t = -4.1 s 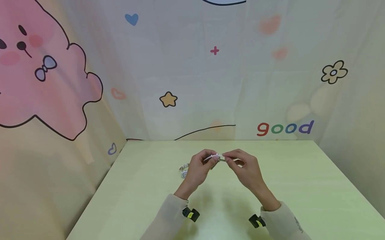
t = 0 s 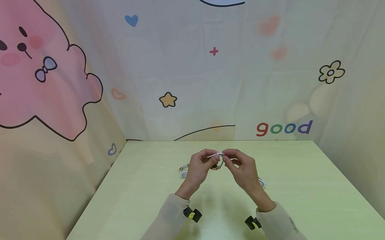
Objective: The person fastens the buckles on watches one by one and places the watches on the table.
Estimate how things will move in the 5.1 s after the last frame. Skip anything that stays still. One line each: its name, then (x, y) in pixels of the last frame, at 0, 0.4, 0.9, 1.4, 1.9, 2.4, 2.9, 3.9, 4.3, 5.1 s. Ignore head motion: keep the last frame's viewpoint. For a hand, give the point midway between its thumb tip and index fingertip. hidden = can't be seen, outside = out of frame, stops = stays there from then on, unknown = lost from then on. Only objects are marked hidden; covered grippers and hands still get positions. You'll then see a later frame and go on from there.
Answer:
right hand: (222, 154) (223, 153) (224, 152) (225, 154) (227, 155) (230, 151) (228, 153) stops

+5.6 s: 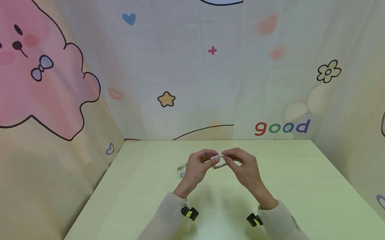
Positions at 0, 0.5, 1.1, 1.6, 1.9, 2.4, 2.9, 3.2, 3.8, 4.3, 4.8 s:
white-strap watch with rose-gold face: (220, 161) (219, 162) (219, 160) (219, 160) (220, 161) (221, 162) (218, 158) (217, 156) (214, 160) (213, 165) (213, 169)
left hand: (219, 154) (219, 154) (218, 153) (218, 153) (219, 153) (219, 155) (215, 153) (213, 152) (210, 155) (210, 161) (209, 165)
right hand: (223, 154) (225, 155) (224, 155) (223, 154) (224, 152) (223, 153) (223, 151) (221, 150) (218, 153) (217, 159) (217, 164)

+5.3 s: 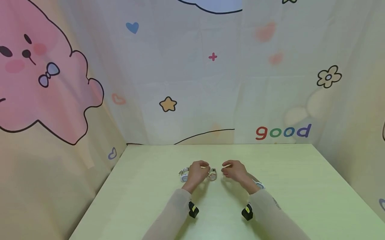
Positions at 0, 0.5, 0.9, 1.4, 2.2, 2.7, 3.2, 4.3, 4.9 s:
white watch with pale blue face: (257, 183) (257, 183) (257, 183) (257, 183) (257, 183) (255, 182) (254, 181) (250, 175) (242, 168)
left hand: (211, 163) (216, 159) (224, 158) (234, 160) (244, 168) (245, 172) (245, 173) (248, 170) (240, 163)
right hand: (222, 165) (231, 160) (239, 159) (249, 160) (256, 169) (258, 175) (258, 176) (251, 170) (245, 163)

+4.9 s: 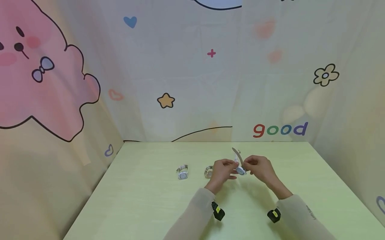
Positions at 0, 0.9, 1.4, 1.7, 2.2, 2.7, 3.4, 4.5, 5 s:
white watch with pale blue face: (239, 165) (225, 158) (220, 157) (219, 157) (218, 159) (219, 160) stops
left hand: (237, 160) (220, 151) (216, 152) (214, 152) (214, 152) (214, 152) (212, 152) (209, 148) (213, 151)
right hand: (242, 160) (229, 152) (224, 151) (223, 151) (223, 152) (224, 151) (222, 152) (220, 157) (221, 156)

